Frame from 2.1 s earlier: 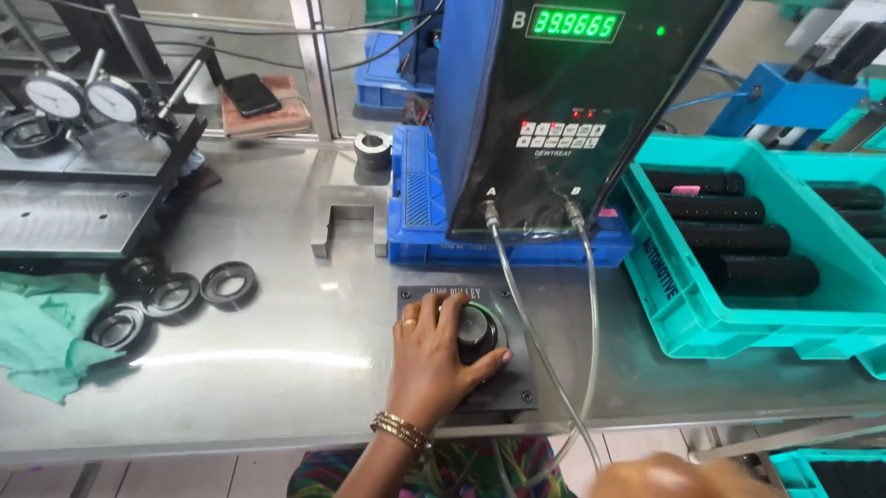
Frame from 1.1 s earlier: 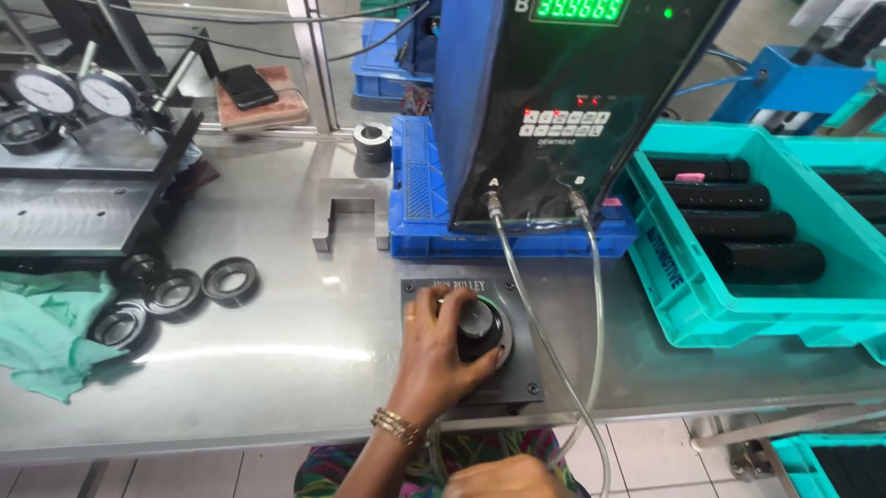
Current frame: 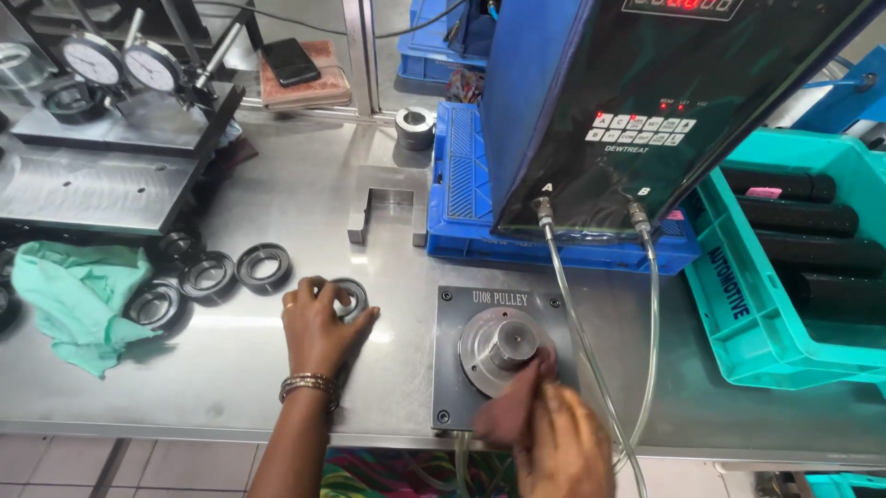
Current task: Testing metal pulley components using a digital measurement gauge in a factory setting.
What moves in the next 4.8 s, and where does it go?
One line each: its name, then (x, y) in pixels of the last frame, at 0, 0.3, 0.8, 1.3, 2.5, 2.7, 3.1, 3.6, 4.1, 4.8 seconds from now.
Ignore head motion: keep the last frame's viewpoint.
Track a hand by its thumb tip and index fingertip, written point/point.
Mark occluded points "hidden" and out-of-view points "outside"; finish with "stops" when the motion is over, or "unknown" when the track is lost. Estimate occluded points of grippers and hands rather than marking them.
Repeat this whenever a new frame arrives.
brown wiping cloth: (512, 404) (471, 312) (443, 358) (560, 416) (496, 434) (490, 386) (479, 301) (467, 203) stops
black pulley ring: (342, 300) (345, 295) (340, 292) (334, 294) (337, 295) (337, 295) (337, 295) (337, 295) (268, 348) (255, 338)
left hand: (380, 319)/(348, 310) (369, 299)/(347, 292) (364, 298)/(346, 289) (365, 292)/(347, 284) (483, 421)/(468, 388) (486, 359)/(483, 344) (477, 210)/(472, 177) (411, 319)/(404, 280) (332, 333)/(332, 303) (530, 379)/(527, 373)
right hand: (515, 441)/(538, 392) (512, 362)/(482, 308) (420, 414)/(466, 351) (602, 434)/(582, 402) (522, 449)/(517, 426) unknown

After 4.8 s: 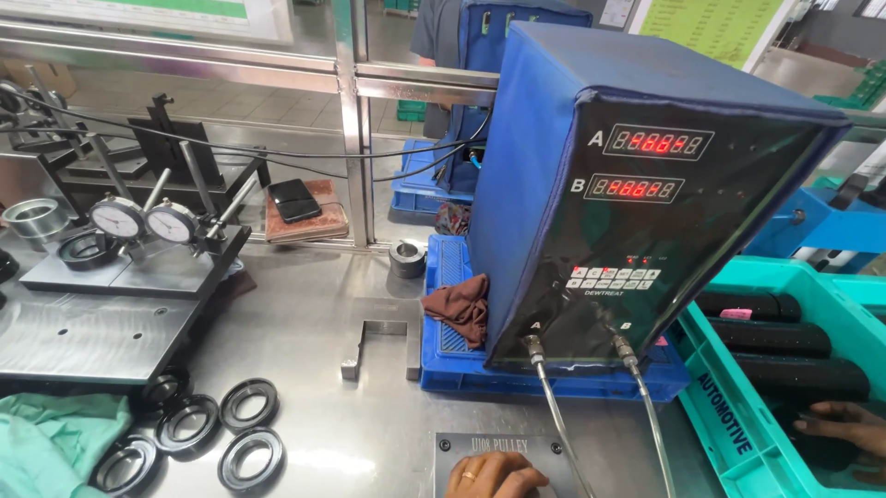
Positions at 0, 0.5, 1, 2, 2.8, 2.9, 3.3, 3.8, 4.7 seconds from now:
black pulley ring: hidden (827, 451) (811, 395) (509, 480) outside outside outside (393, 377) (331, 428)
black pulley ring: hidden hidden (824, 400) (518, 485) (607, 492) (610, 497) (615, 497) (514, 484) outside
black pulley ring: hidden hidden hidden hidden (633, 482) (636, 489) (640, 489) (528, 474) (648, 491)
left hand: (538, 486)/(533, 479) (535, 491)/(531, 472) outside/(531, 471) (454, 480)/(488, 437) outside/(526, 473) outside/(518, 459) outside/(514, 464) (423, 400)/(392, 381) (353, 447)/(329, 434)
right hand: (791, 424)/(826, 419) (798, 420)/(804, 419) (831, 431)/(846, 403) outside (633, 489)/(631, 465) (635, 492)/(635, 469) outside/(640, 473) outside (672, 478)/(670, 459)

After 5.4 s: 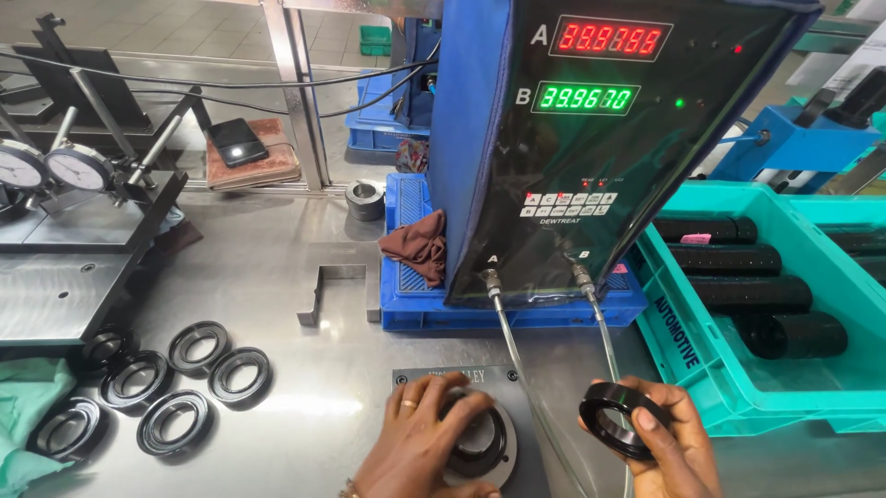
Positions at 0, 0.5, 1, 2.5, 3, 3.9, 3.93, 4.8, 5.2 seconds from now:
black pulley ring: (239, 376) (239, 376) (239, 376) (239, 376) (170, 391) (155, 402) stops
black pulley ring: (471, 434) (409, 329) (339, 336) (326, 341) (229, 380) (224, 393) stops
black pulley ring: (623, 421) (507, 432) (465, 432) (465, 432) (465, 432) (449, 372) (434, 354) (338, 321) (338, 308)
black pulley ring: hidden hidden hidden (795, 314) (733, 332) (540, 401) (530, 401) (468, 428) (468, 439)
black pulley ring: hidden hidden hidden hidden (741, 342) (561, 402) (551, 401) (479, 415) (538, 409)
black pulley ring: hidden hidden hidden hidden (750, 354) (585, 403) (574, 402) (487, 406) (566, 408)
black pulley ring: hidden hidden hidden hidden (758, 366) (608, 403) (595, 403) (496, 395) (594, 407)
left hand: (493, 497)/(486, 403) (445, 360)/(398, 342) (368, 353)/(346, 341) (351, 351)/(320, 343) (322, 400)/(303, 362) (484, 408)/(440, 346) (474, 388)/(427, 331) (365, 347)/(351, 330) (354, 329)/(339, 318)
right hand: (638, 408)/(642, 394) (488, 440)/(513, 427) (632, 372)/(641, 353) (838, 312)/(825, 300) (796, 343)/(795, 322) (548, 433)/(582, 370) (535, 434)/(567, 370) (450, 464)/(454, 414) (555, 419)/(569, 383)

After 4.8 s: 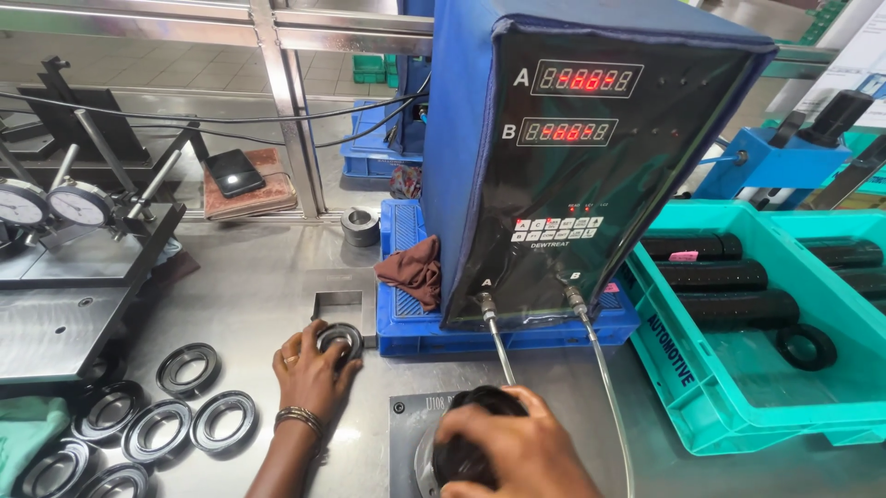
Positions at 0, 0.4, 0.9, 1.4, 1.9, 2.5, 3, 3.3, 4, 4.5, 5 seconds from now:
black pulley ring: (158, 432) (158, 432) (131, 430) stops
black pulley ring: (223, 421) (223, 421) (170, 464) (179, 457) stops
black pulley ring: (338, 343) (338, 330) (241, 404) (218, 402) (218, 402) (218, 402) (218, 402) (208, 395) (179, 387) stops
black pulley ring: (468, 445) (468, 456) (468, 456) (468, 458) (467, 417) (345, 358) (335, 355) (266, 414) (193, 434) stops
black pulley ring: (478, 432) (536, 425) (589, 424) (595, 435) (548, 417) (466, 453) (464, 460) (464, 460) (467, 461) (432, 388) (342, 358)
black pulley ring: (486, 422) (562, 422) (617, 423) (625, 433) (574, 418) (475, 446) (532, 431) (581, 414) (590, 419) (517, 416) (461, 453)
black pulley ring: (494, 411) (589, 420) (645, 424) (654, 432) (601, 419) (483, 441) (558, 427) (608, 409) (616, 414) (542, 423) (471, 448)
black pulley ring: (108, 412) (108, 412) (97, 401) stops
left hand: (364, 368)/(351, 352) (353, 350)/(339, 340) (265, 424)/(235, 415) (485, 492)/(473, 429) (496, 459)/(455, 410) (374, 376)/(350, 365) (354, 365)/(329, 362) (292, 427)/(253, 416) (475, 475)/(477, 424) (463, 427)/(429, 376) (373, 380)/(353, 361)
right hand: (451, 481)/(453, 431) (552, 433)/(564, 398) (615, 426)/(628, 397) (617, 432)/(632, 402) (556, 437)/(571, 396) (437, 489)/(430, 477) (542, 446)/(551, 403) (596, 422)/(605, 388) (611, 422)/(619, 389) (521, 445)/(529, 404) (451, 496)/(447, 471)

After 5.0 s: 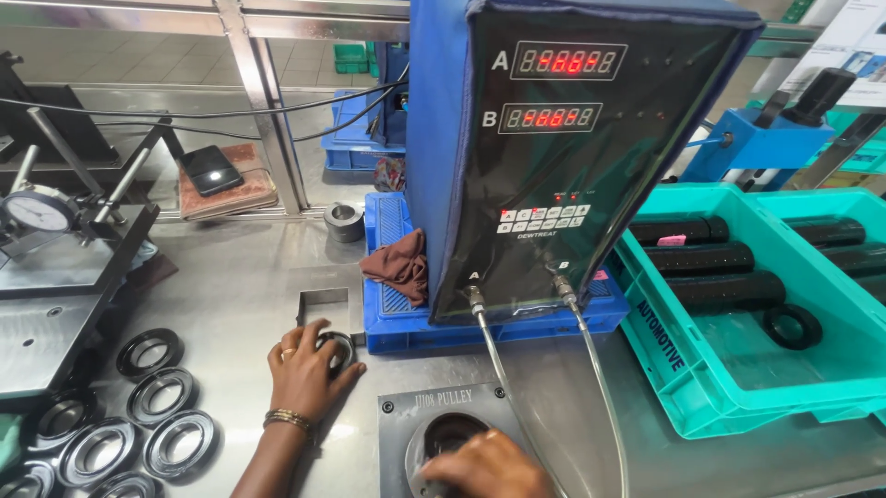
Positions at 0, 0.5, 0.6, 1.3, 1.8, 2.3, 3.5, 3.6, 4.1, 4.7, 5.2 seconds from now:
black pulley ring: (331, 353) (314, 379) (286, 401) (237, 420) stops
black pulley ring: (454, 443) (455, 451) (455, 451) (458, 451) (360, 334) (329, 340) (304, 398) (304, 398) (304, 398) (304, 398) hidden
black pulley ring: (464, 437) (570, 426) (581, 420) (590, 405) (458, 451) (459, 446) (459, 446) (459, 446) (459, 446) (454, 453) (336, 362)
black pulley ring: (792, 326) (792, 326) (792, 326) (792, 326) (792, 326) (792, 326) (809, 336) (812, 344) (845, 338) (633, 413) (436, 442)
left hand: (364, 373)/(342, 355) (334, 387)/(309, 371) (312, 415)/(286, 393) (480, 494)/(465, 407) (388, 357)/(342, 365) (347, 359)/(332, 343) outside/(304, 469) outside/(302, 467) (418, 461)/(381, 400) (487, 480)/(465, 412) (372, 367)/(345, 364)
right hand: (445, 487)/(440, 463) (570, 423)/(578, 404) (585, 419)/(595, 403) (584, 405)/(603, 393) (424, 468)/(452, 455) (755, 282)/(780, 272) (799, 340)/(813, 361) (797, 342)/(813, 361) (840, 327)/(847, 325) (658, 403)/(623, 373) (402, 469)/(413, 423)

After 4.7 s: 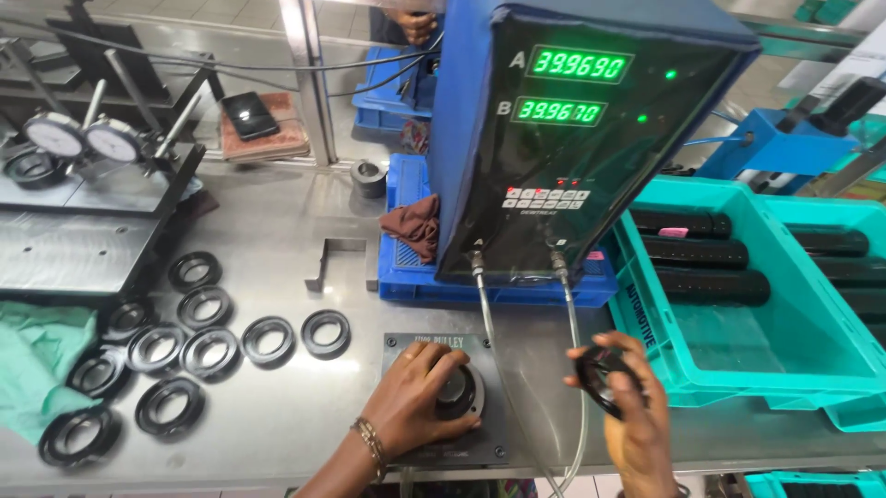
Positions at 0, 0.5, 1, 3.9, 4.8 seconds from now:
black pulley ring: (450, 389) (354, 308) (342, 282) (224, 400) (224, 400)
black pulley ring: (609, 379) (435, 385) (447, 391) (447, 391) (364, 290)
stack of black pulley rings: hidden hidden hidden (692, 320) (475, 358)
left hand: (476, 420)/(463, 362) (385, 317)/(361, 312) (355, 302)/(349, 293) outside/(344, 484) (394, 303)/(360, 301)
right hand: (632, 372)/(607, 346) (404, 402)/(418, 365) (667, 327)/(676, 327) (656, 305)/(647, 293) (457, 376)/(471, 332)

